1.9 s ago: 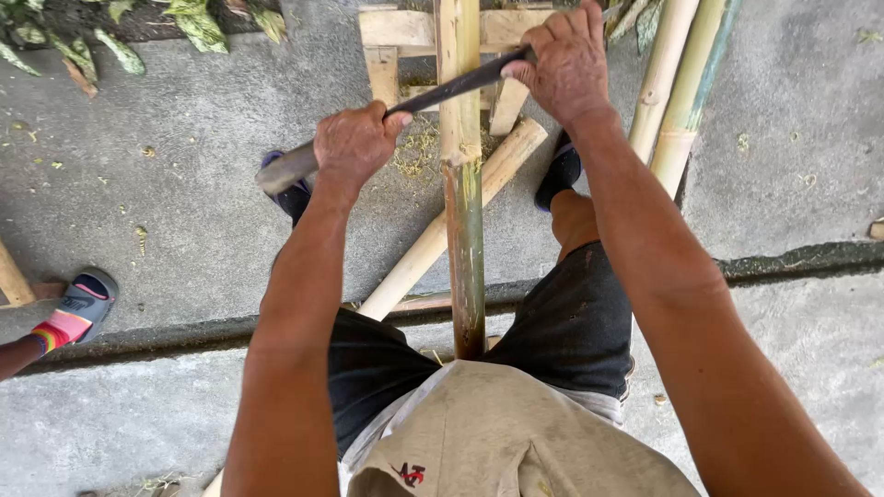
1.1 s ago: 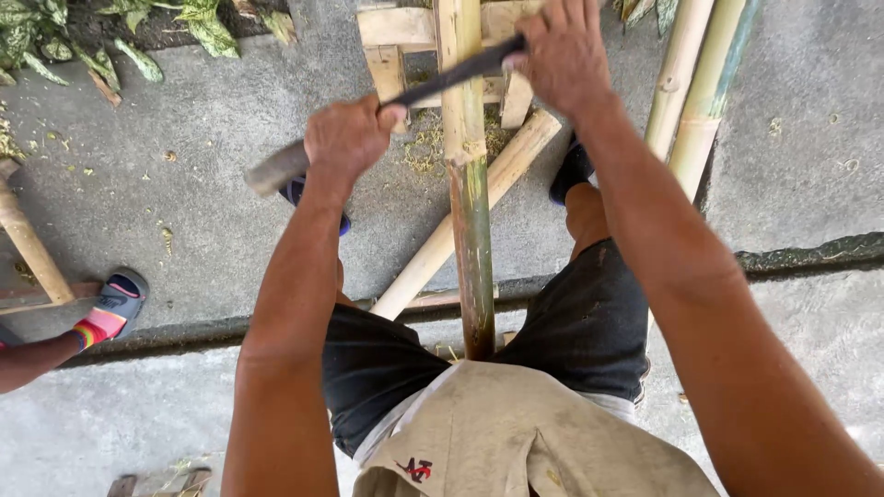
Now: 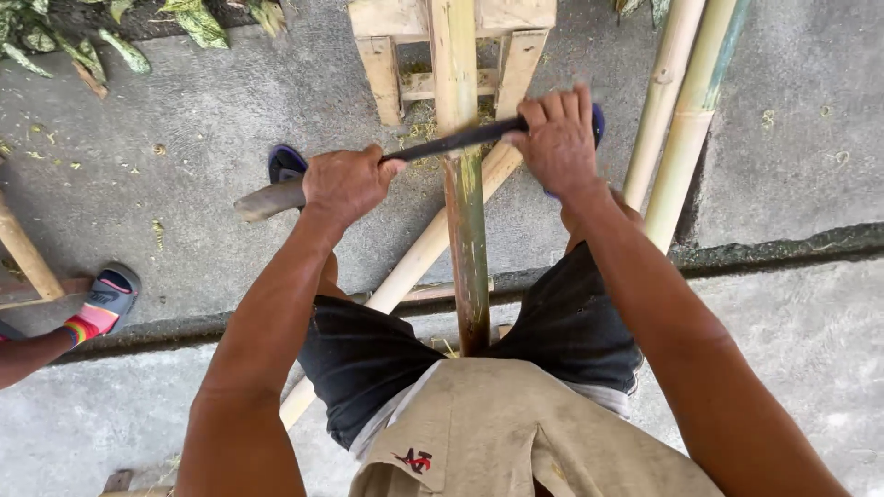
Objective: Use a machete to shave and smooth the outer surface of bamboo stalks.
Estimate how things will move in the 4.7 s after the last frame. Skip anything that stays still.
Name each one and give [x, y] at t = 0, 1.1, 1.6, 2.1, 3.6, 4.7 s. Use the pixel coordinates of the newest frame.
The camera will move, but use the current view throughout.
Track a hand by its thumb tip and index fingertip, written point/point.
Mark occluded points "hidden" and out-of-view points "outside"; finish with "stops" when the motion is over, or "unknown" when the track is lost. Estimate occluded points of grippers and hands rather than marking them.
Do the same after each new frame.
machete with wooden handle: [421, 150] [428, 152] [422, 126] [425, 125] [435, 153] [436, 124]
left hand: [406, 163]/[374, 173] [402, 174]/[375, 175] [397, 150]/[372, 160] [408, 145]/[376, 153] [421, 151]/[389, 171] [433, 138]/[396, 148]
right hand: [503, 141]/[525, 107] [504, 142]/[518, 106] [499, 120]/[514, 93] [504, 115]/[522, 93] [517, 137]/[530, 112] [522, 124]/[537, 105]

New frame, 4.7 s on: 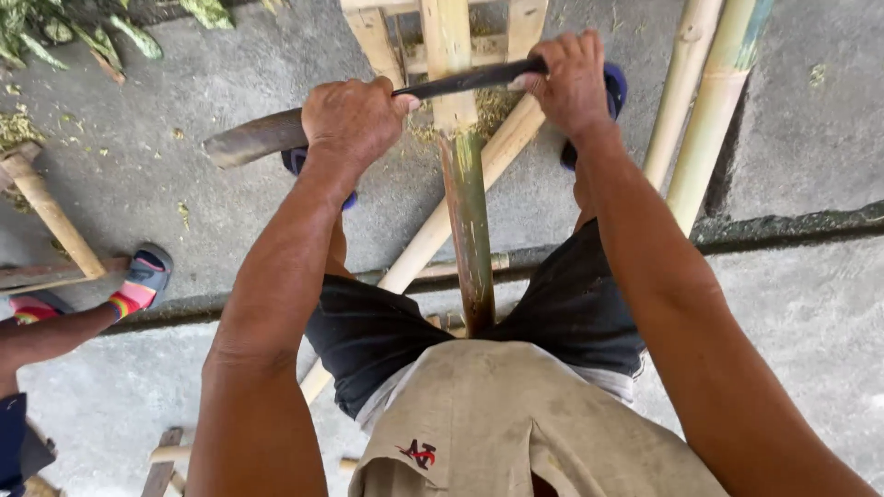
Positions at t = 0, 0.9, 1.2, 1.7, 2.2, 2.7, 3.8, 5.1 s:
machete with wooden handle: [421, 91] [423, 94] [420, 99] [428, 103] [435, 127] [436, 156] [435, 134] [440, 82]
left hand: [414, 107]/[379, 120] [412, 110]/[379, 116] [405, 109]/[374, 120] [412, 131]/[385, 139] [408, 139]/[385, 153] [417, 172]/[392, 179] [412, 165]/[395, 173] [424, 94]/[379, 102]
right hand: [516, 87]/[534, 65] [520, 89]/[540, 67] [517, 95]/[540, 75] [516, 89]/[540, 58] [514, 100]/[535, 65] [519, 143]/[540, 114] [489, 153]/[538, 107] [452, 175]/[488, 139]

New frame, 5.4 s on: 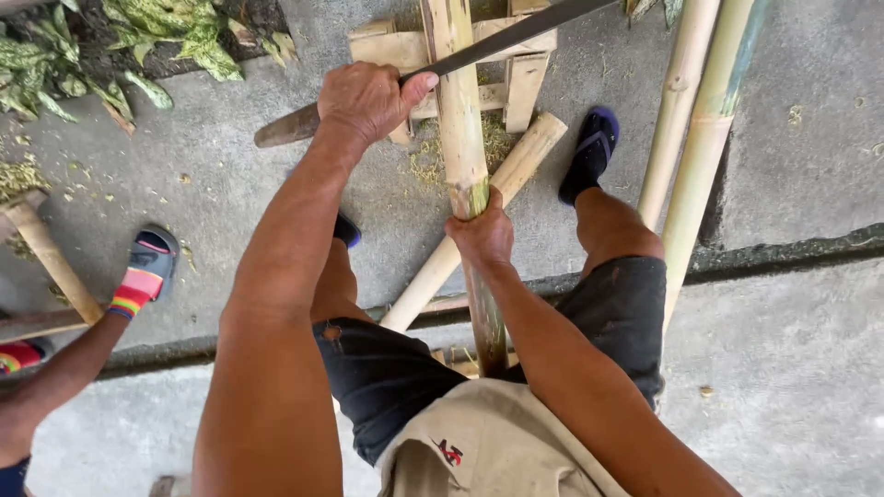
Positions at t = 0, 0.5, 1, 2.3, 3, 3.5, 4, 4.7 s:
machete with wooden handle: [442, 66] [445, 71] [447, 55] outside [450, 98] [454, 109] [444, 28] [452, 33]
left hand: [434, 82]/[389, 106] [438, 88]/[388, 116] [433, 71]/[380, 102] [433, 11]/[379, 48] [431, 113]/[389, 140] [447, 103]/[393, 125] [436, 61]/[384, 88] [447, 50]/[391, 67]

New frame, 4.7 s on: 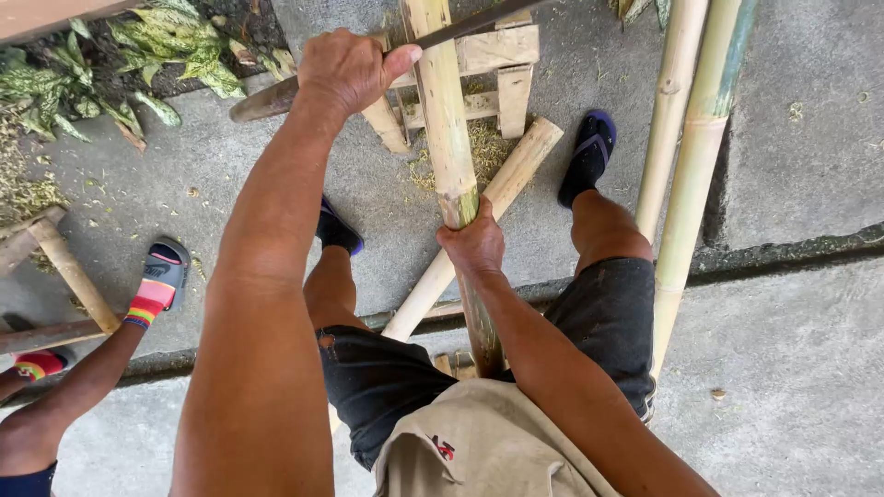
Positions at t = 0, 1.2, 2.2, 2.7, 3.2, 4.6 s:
machete with wooden handle: [425, 41] [428, 87] [419, 12] [407, 31] hidden [413, 5]
left hand: [420, 59]/[369, 78] [417, 106]/[370, 118] [417, 29]/[362, 68] [422, 12]/[362, 51] unknown

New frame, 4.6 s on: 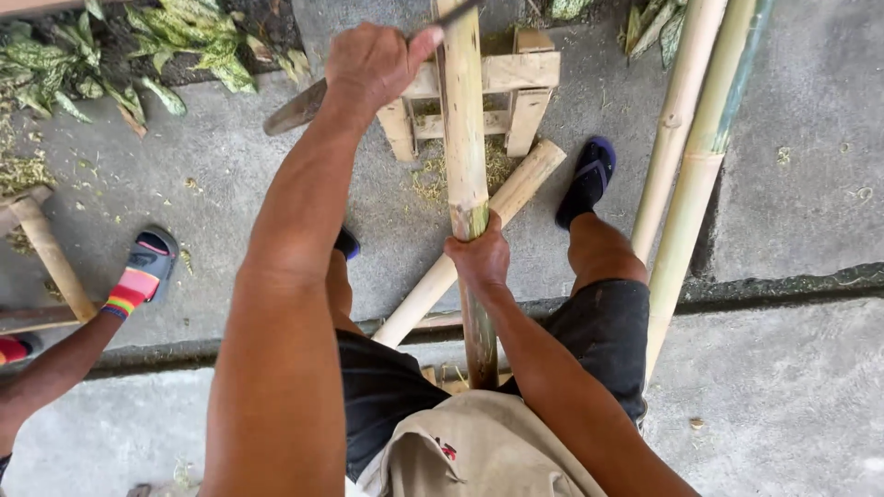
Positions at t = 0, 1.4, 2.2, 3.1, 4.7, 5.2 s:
machete with wooden handle: [435, 28] [449, 103] [401, 12] [273, 96] hidden [280, 117]
left hand: [437, 38]/[392, 75] [437, 112]/[389, 127] [412, 24]/[365, 66] [417, 25]/[373, 44] unknown

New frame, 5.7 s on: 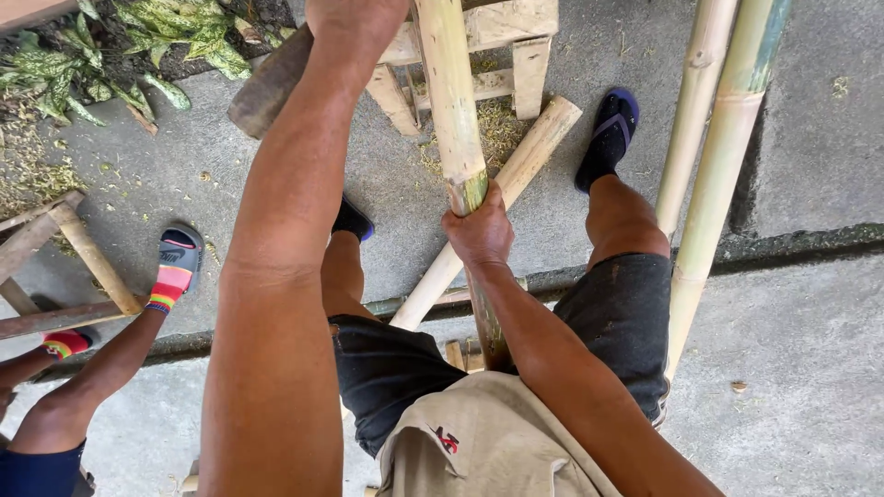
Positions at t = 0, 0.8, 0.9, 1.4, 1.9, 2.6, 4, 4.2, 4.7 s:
machete with wooden handle: [271, 83] [386, 11] [412, 21] [403, 124] [416, 111] [435, 94] [448, 142] [446, 142] [453, 158]
left hand: outside/[389, 3] [406, 1]/[381, 21] [408, 12]/[381, 25] [398, 124]/[369, 130] unknown
right hand: [453, 214]/[491, 179] [453, 213]/[494, 176] [453, 213]/[494, 176] [455, 213]/[499, 176] [458, 213]/[496, 175] [461, 215]/[498, 178] [460, 252]/[492, 224] stops

